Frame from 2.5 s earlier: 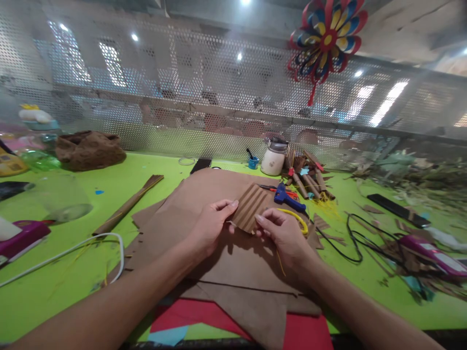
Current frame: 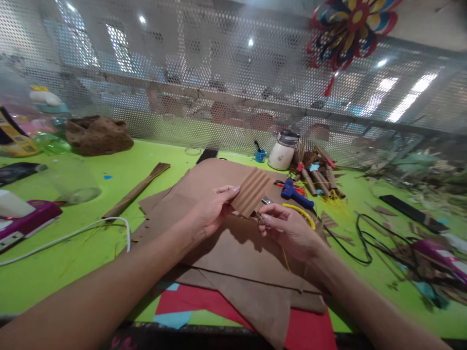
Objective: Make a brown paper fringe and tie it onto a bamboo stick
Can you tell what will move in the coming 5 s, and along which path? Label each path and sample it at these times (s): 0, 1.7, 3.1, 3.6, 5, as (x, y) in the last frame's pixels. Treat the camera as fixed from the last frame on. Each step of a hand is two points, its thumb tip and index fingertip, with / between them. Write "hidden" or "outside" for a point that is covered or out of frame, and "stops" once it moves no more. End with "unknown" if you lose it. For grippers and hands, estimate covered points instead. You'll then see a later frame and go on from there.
pleated brown paper piece: (250, 193) (262, 209) (230, 175) (237, 180) (236, 178)
red and yellow handled scissors: (285, 209) (285, 209) (281, 213) (268, 221) (267, 223)
left hand: (242, 189)/(241, 195) (253, 203)/(253, 211) (221, 174)/(222, 181) (229, 176)/(232, 184) (226, 175)/(229, 182)

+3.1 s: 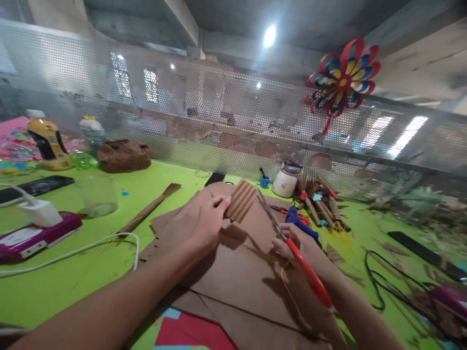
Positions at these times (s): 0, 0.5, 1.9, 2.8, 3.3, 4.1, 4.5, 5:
pleated brown paper piece: (241, 200) (248, 205) (247, 203) (244, 202) (250, 209) (252, 211) (256, 215) (257, 217)
red and yellow handled scissors: (287, 241) (276, 248) stops
left hand: (233, 199)/(233, 205) (240, 201)/(243, 208) (238, 200)/(240, 207) (237, 199)/(238, 207) (243, 204)/(242, 213) (245, 206)/(243, 219) (249, 211)/(248, 223) (250, 213)/(249, 224)
right hand: (273, 243)/(275, 231) (262, 251)/(261, 242) (264, 249)/(261, 245) (264, 246)/(263, 249) (263, 244)/(261, 247) (265, 243)/(264, 251) (264, 242)/(263, 246) (264, 243)/(262, 246)

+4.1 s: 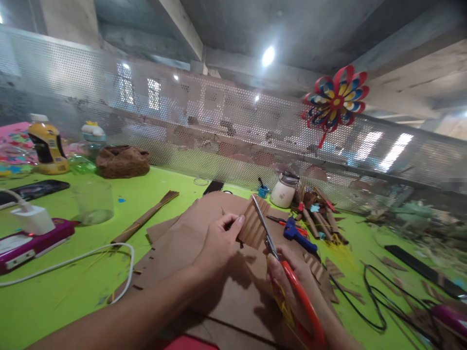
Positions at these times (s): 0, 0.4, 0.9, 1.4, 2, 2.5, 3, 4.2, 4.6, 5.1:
pleated brown paper piece: (253, 223) (258, 227) (259, 228) (258, 230) (258, 230) (254, 233) (265, 247) (269, 255) (269, 259) (266, 251)
red and yellow handled scissors: (278, 260) (279, 259) (278, 259) (279, 260) (281, 257) (284, 249) (293, 244) stops
left hand: (247, 217)/(244, 230) (251, 223)/(249, 234) (252, 224)/(251, 236) (252, 224)/(251, 236) (253, 225)/(251, 236) (253, 226)/(251, 237) (263, 243)/(259, 257) (268, 256)/(264, 269) (269, 265)/(272, 276) (264, 262)/(265, 278)
right hand: (267, 256)/(265, 264) (266, 255)/(264, 259) (266, 256)/(263, 259) (266, 255)/(265, 260) (268, 252)/(267, 257) (286, 251)/(284, 243) (268, 253)/(267, 259) (270, 254)/(271, 262) (268, 255)/(270, 264) (271, 254)/(272, 262)

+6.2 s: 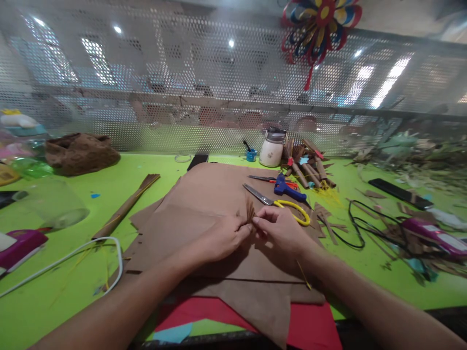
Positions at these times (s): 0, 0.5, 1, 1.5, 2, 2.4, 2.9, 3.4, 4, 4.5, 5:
pleated brown paper piece: (250, 214) (250, 214) (251, 213) (259, 213) (262, 207) (260, 214) (260, 206) (270, 204) (267, 211) (265, 220) (264, 219)
left hand: (250, 227)/(250, 241) (250, 227)/(252, 244) (252, 229)/(249, 246) (254, 228)/(255, 241) (253, 222)/(252, 236) (255, 224)/(249, 242) (253, 221)/(253, 235) (254, 220)/(258, 230) (251, 221)/(251, 235) stops
right hand: (254, 221)/(256, 229) (251, 219)/(257, 229) (250, 220)/(256, 227) (254, 221)/(257, 222) (254, 218)/(253, 222) (271, 199)/(277, 205) (274, 192)/(266, 202) (259, 210)/(258, 219) (253, 217)/(251, 220) (252, 224)/(249, 224) (251, 223)/(249, 222)

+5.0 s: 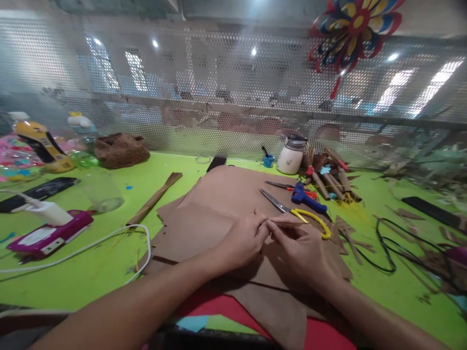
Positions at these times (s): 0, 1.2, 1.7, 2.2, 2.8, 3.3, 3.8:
pleated brown paper piece: (283, 224) (281, 221) (275, 231) (277, 232) (293, 212) (274, 233) (291, 217)
brown fringed stick with yellow string: (155, 198) hidden (153, 205) (124, 137) (243, 168) (249, 178) (300, 138)
left hand: (268, 224)/(267, 238) (178, 166)/(180, 168) (167, 199)/(160, 198) (146, 140)/(146, 148) (255, 172)/(249, 175) (267, 193)/(259, 195) (303, 194)/(296, 197)
right hand: (270, 226)/(268, 225) (267, 229)/(268, 232) (263, 237)/(273, 247) (262, 237)/(268, 244) (274, 215)/(274, 219) (259, 240)/(254, 231) (277, 223)/(276, 225)

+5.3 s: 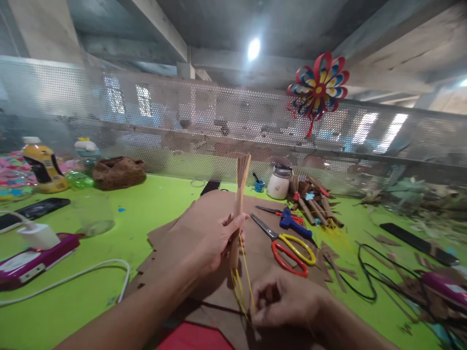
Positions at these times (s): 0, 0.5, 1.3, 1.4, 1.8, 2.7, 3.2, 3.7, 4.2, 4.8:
pleated brown paper piece: hidden hidden (291, 229) (290, 229) (290, 229) (290, 231) hidden hidden hidden (265, 263)
brown fringed stick with yellow string: (239, 214) (236, 221) (269, 235) (267, 236) (268, 236) (266, 232) (264, 247) (244, 263) (235, 219) (247, 223)
left hand: (244, 216)/(248, 220) (244, 225)/(247, 223) (263, 241)/(268, 254) (259, 237)/(266, 251) (267, 252)/(266, 252) (258, 246)/(262, 248) (254, 261)/(258, 260) (255, 240)/(258, 247) (239, 213)/(242, 207) (246, 219)/(249, 224)
right hand: (256, 330)/(258, 326) (256, 279)/(266, 289) (273, 232)/(270, 239) (274, 231)/(270, 238) (272, 232)/(272, 240) (273, 232)/(274, 241) unknown

